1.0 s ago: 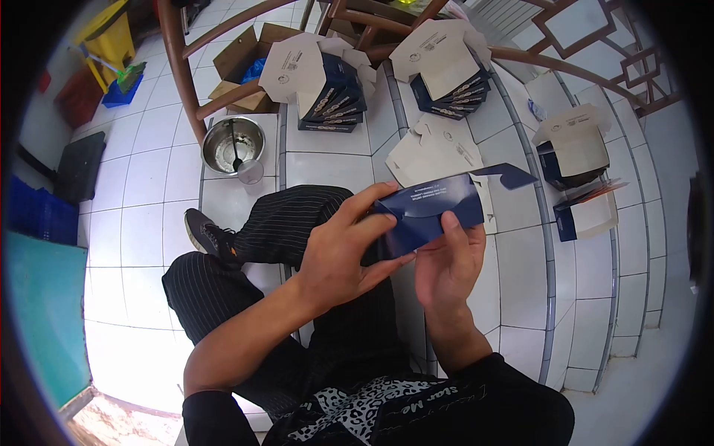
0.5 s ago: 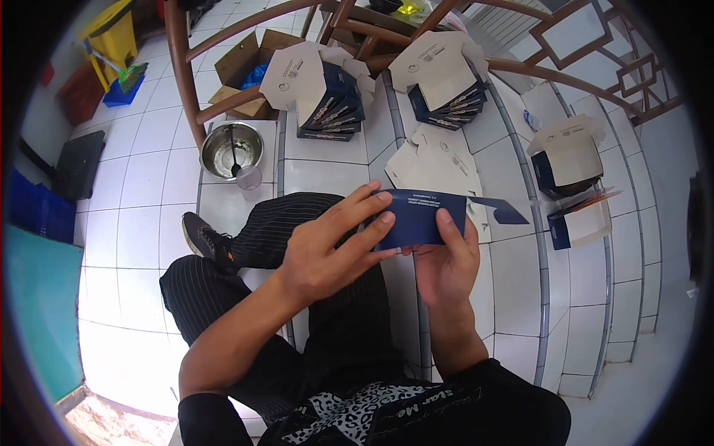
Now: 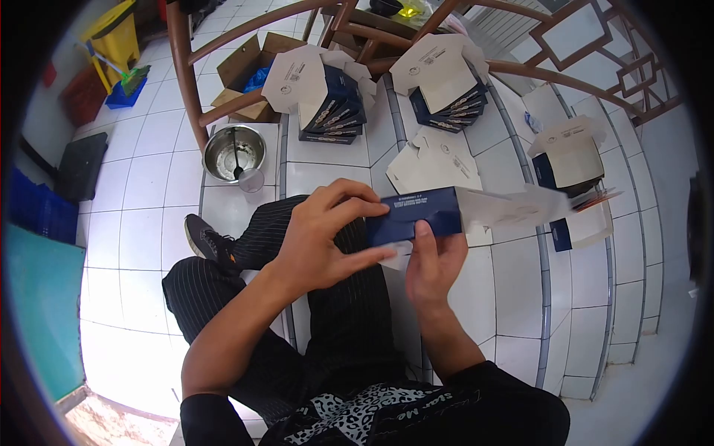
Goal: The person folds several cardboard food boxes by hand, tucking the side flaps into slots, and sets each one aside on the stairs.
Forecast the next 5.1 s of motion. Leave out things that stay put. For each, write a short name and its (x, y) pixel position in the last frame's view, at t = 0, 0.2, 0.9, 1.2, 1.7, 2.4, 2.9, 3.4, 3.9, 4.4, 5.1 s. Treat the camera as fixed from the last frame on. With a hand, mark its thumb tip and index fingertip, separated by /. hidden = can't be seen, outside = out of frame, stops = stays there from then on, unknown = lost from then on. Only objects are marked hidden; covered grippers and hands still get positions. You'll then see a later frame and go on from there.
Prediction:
navy and white cardboard food box: (430, 216) (407, 208) (371, 236) (367, 248) (422, 200) (430, 225) (401, 199) (356, 228) (371, 211) (392, 181) (334, 185)
left hand: (382, 248)/(378, 206) (368, 218)/(368, 189) (341, 220)/(336, 214) (349, 235)/(343, 215) (361, 221)/(359, 188) (356, 234)/(355, 217) (370, 262)/(378, 211) (367, 280)/(360, 193) (359, 268)/(370, 167) (351, 264)/(305, 146) (355, 216)/(335, 196)
right hand: (421, 222)/(428, 203) (377, 243)/(378, 224) (333, 249)/(326, 240) (345, 241)/(336, 229) (415, 194)/(422, 167) (377, 219)/(377, 208) (401, 215)/(394, 184) (384, 255)/(362, 193) (350, 251)/(356, 216) (499, 179)/(509, 166) (397, 237)/(408, 206)

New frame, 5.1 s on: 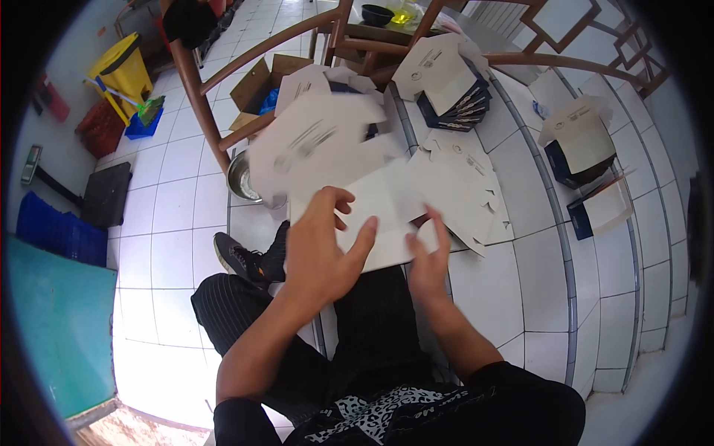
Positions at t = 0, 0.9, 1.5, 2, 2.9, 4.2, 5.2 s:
navy and white cardboard food box: (344, 195) (317, 214) (316, 221) (346, 227) (340, 222) (378, 190) (397, 200)
left hand: (361, 221)/(343, 204) (359, 205)/(363, 214) (373, 232)/(363, 230) (388, 267)/(391, 236) (377, 259)/(376, 223) (322, 214)/(306, 177) (375, 255)/(374, 227)
right hand: (409, 239)/(417, 208) (382, 247)/(376, 229) (386, 238)/(388, 240) (393, 217)/(399, 212) (394, 219)/(393, 224) (383, 227)/(386, 223) (396, 226)/(394, 196)

